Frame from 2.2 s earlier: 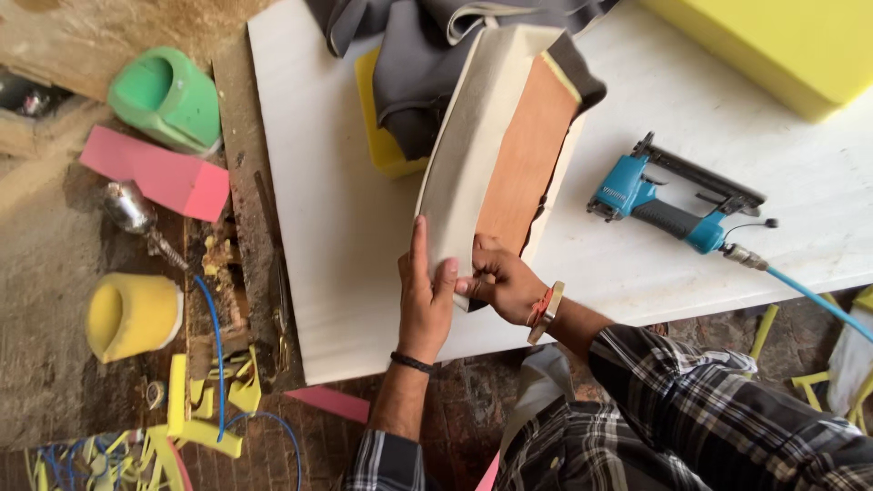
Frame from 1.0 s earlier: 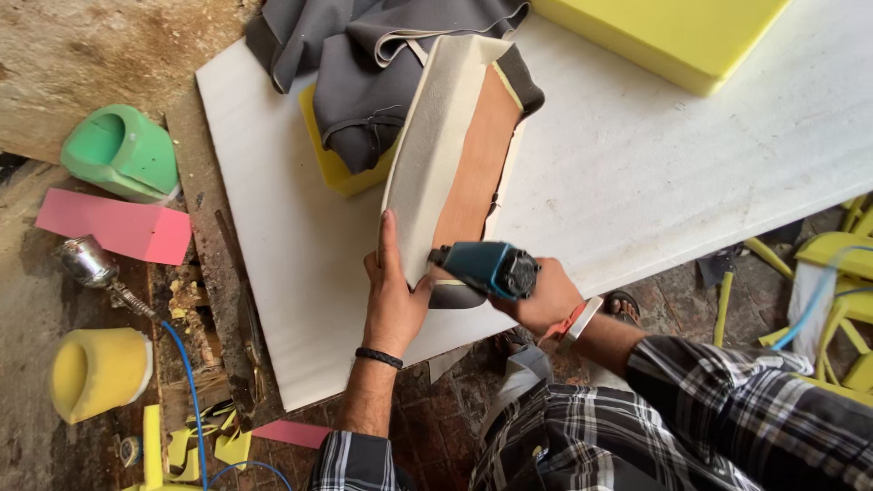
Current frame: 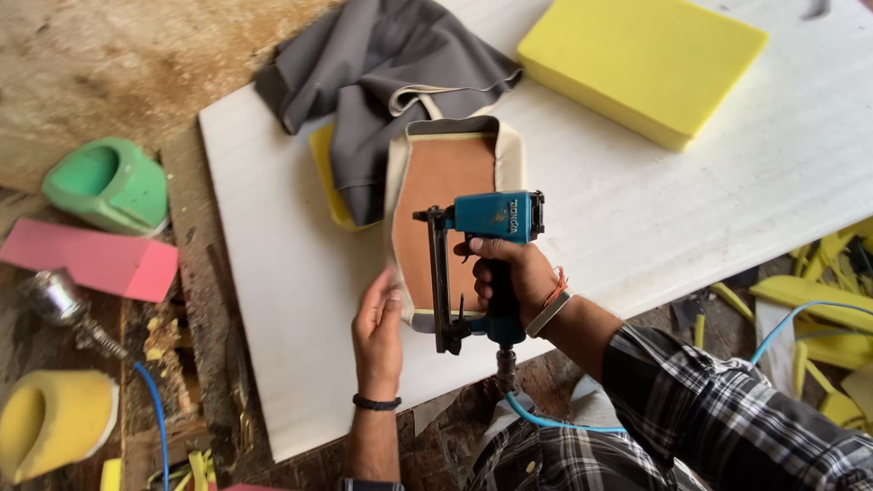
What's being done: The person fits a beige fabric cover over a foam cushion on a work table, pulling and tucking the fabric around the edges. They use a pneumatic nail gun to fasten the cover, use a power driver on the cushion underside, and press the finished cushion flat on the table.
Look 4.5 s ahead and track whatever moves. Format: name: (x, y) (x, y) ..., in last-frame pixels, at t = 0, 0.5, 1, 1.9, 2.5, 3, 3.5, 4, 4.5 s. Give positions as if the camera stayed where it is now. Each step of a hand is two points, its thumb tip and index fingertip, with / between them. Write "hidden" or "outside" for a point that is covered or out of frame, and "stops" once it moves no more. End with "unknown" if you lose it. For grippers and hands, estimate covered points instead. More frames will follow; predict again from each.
blue pneumatic nail gun: (488, 259) (358, 273) (235, 264) (222, 248) (221, 243) (224, 244) (222, 246) (217, 242) (214, 243)
bunch of metal staple strips: hidden hidden hidden (114, 178) (114, 178) (114, 178) (114, 180) (109, 180) (71, 211)
left hand: (398, 291)/(389, 268) (369, 323)/(350, 302) (281, 344)/(285, 333) (135, 300)/(145, 292) (96, 169)/(99, 170) (112, 179)/(98, 173) (120, 185)/(107, 180) (97, 185)/(100, 184) (85, 223)/(96, 238)
right hand: (473, 247)/(464, 255) (381, 250)/(376, 259) (275, 245)/(279, 257) (262, 233)/(262, 243) (266, 240)/(266, 254) (267, 243)/(269, 260) (266, 245)/(268, 260) (260, 244)/(263, 260) (260, 241)/(261, 256)

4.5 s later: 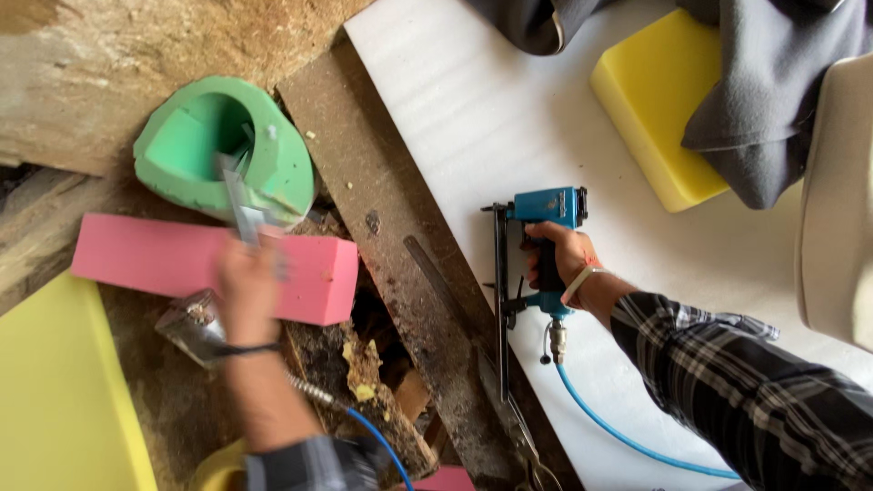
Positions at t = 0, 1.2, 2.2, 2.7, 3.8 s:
blue pneumatic nail gun: (540, 248) outside outside outside outside
bunch of metal staple strips: (241, 205) (593, 338) stops
single metal staple strip: hidden (587, 390) (660, 334) outside hidden
left hand: (267, 224)/(272, 243) (585, 396)/(559, 382) (680, 347)/(652, 325) outside outside
right hand: (531, 227)/(528, 247) outside outside outside outside

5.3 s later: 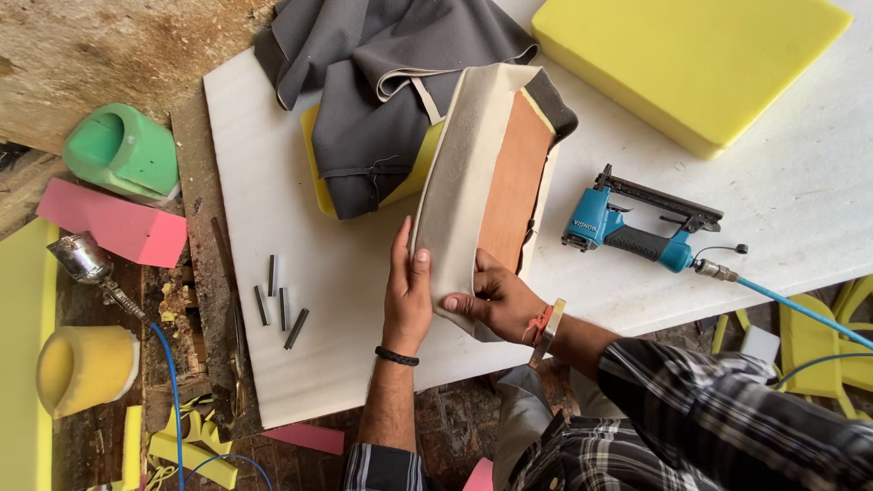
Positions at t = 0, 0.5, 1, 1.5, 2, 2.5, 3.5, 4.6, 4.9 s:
beige covered cushion with wooden base: (488, 194) (482, 200) (497, 206) (498, 204) (524, 202) (521, 195) (517, 193) (507, 206) (497, 207)
blue pneumatic nail gun: (638, 225) (638, 225) (594, 234) (545, 302) (644, 243) (644, 243) (644, 243) (592, 211) (600, 137)
left hand: (420, 251)/(409, 220) (462, 288)/(422, 243) (472, 305)/(428, 237) (482, 313)/(427, 239) (502, 258)/(460, 209) (513, 204)/(481, 142) (528, 176)/(517, 110) (503, 181)/(511, 113) (498, 179)/(502, 107)
right hand: (447, 305)/(443, 301) (486, 314)/(485, 309) (582, 243)/(591, 210) (538, 331)/(537, 315) (570, 190)/(552, 209) (555, 150)/(527, 158) (547, 148)/(526, 160) (570, 249)/(600, 200) (575, 144)/(580, 149)

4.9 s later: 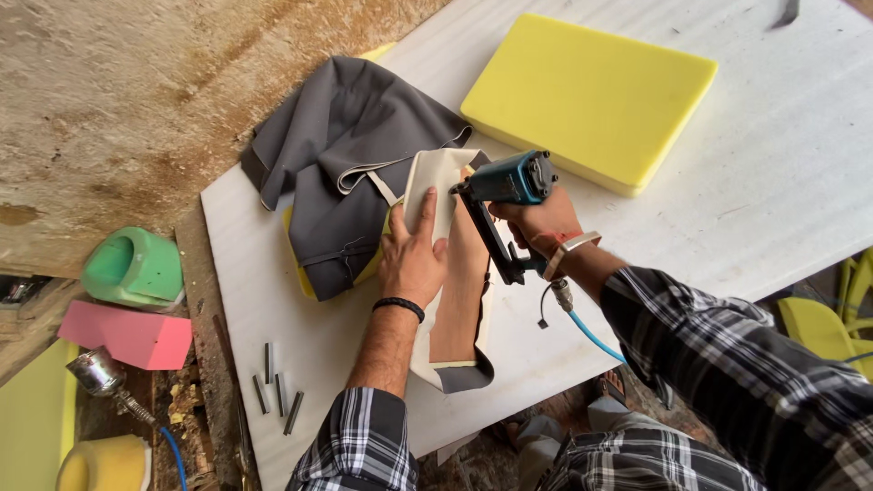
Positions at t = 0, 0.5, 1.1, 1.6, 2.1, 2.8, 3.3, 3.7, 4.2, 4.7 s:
beige covered cushion with wooden base: (447, 270) (449, 272) (441, 267) (442, 269) (415, 267) (417, 295) (414, 288) (417, 298) (411, 298) (409, 300)
blue pneumatic nail gun: (507, 202) (490, 247) (475, 281) (472, 326) (586, 271) (580, 293) (580, 293) (584, 291) (470, 315) (503, 276)
left hand: (442, 246)/(431, 188) (444, 266)/(426, 195) (423, 300)/(400, 253) (415, 299)/(396, 256) (393, 313)/(370, 287) (343, 281)/(372, 247) (397, 278)/(364, 226) (394, 304)/(384, 245) (400, 320)/(385, 257) (395, 338)/(375, 258)
right hand: (495, 209)/(502, 212) (484, 265)/(489, 245) (468, 302)/(479, 284) (467, 349)/(486, 339) (541, 292)/(554, 244) (403, 285)/(420, 288) (404, 265)/(388, 252) (548, 315)/(566, 269) (474, 339)/(470, 321) (507, 295)/(518, 272)

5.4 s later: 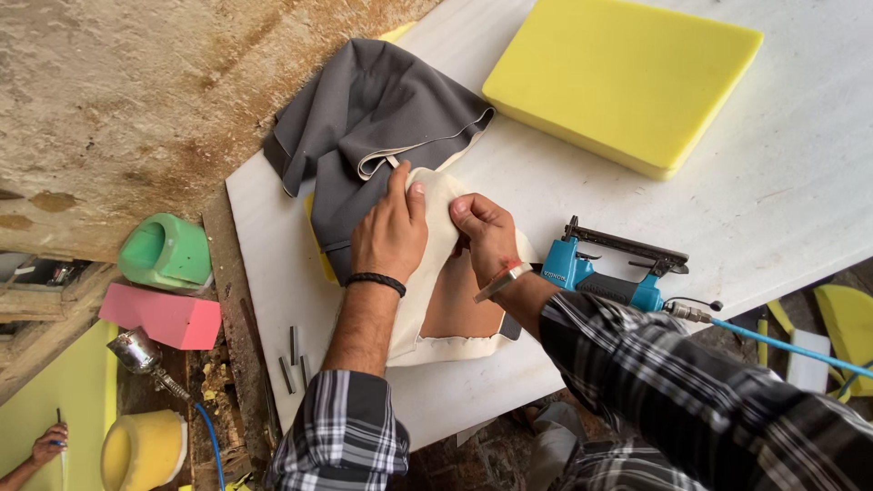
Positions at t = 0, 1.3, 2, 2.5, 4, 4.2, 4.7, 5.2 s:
beige covered cushion with wooden base: (443, 273) (451, 269) (445, 277) (434, 273) (418, 261) (426, 261) (439, 267) (444, 267)
blue pneumatic nail gun: (607, 271) (496, 211) (490, 238) (505, 264) (591, 271) (586, 268) (502, 305) (486, 339)
left hand: (420, 186)/(407, 161) (446, 210)/(414, 158) (416, 188)/(416, 158) (386, 189)/(373, 157) (406, 313)/(373, 278) (413, 319)/(378, 279) (422, 326)/(385, 286) (428, 332)/(388, 286)
right hand: (457, 200)/(449, 215) (500, 243)/(502, 227) (492, 268)/(492, 249) (510, 286)/(524, 273) (481, 290)/(493, 288) (567, 307)/(577, 246) (508, 327)/(508, 306) (487, 358)/(488, 338)

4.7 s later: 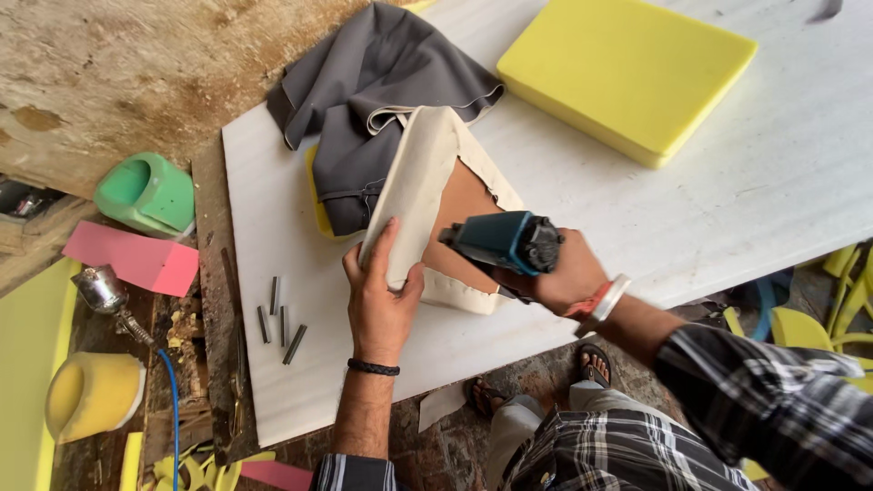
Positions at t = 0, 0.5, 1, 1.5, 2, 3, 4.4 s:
beige covered cushion with wooden base: (443, 211) (448, 212) (442, 209) (451, 208) (436, 243) (451, 251) (436, 246)
blue pneumatic nail gun: (502, 245) (485, 271) (481, 265) (602, 244) (612, 257) stops
left hand: (418, 269)/(391, 220) (423, 276)/(394, 220) (418, 275)/(385, 216) (446, 280)/(411, 250) (470, 316)/(463, 262) (362, 272)/(341, 241) (414, 241)/(417, 180)
right hand: (501, 276)/(502, 260) (479, 299)/(481, 283) (480, 290)/(484, 273) (589, 272)/(591, 234) (516, 260)/(488, 209) (568, 271)/(550, 274) (440, 234)/(442, 258)

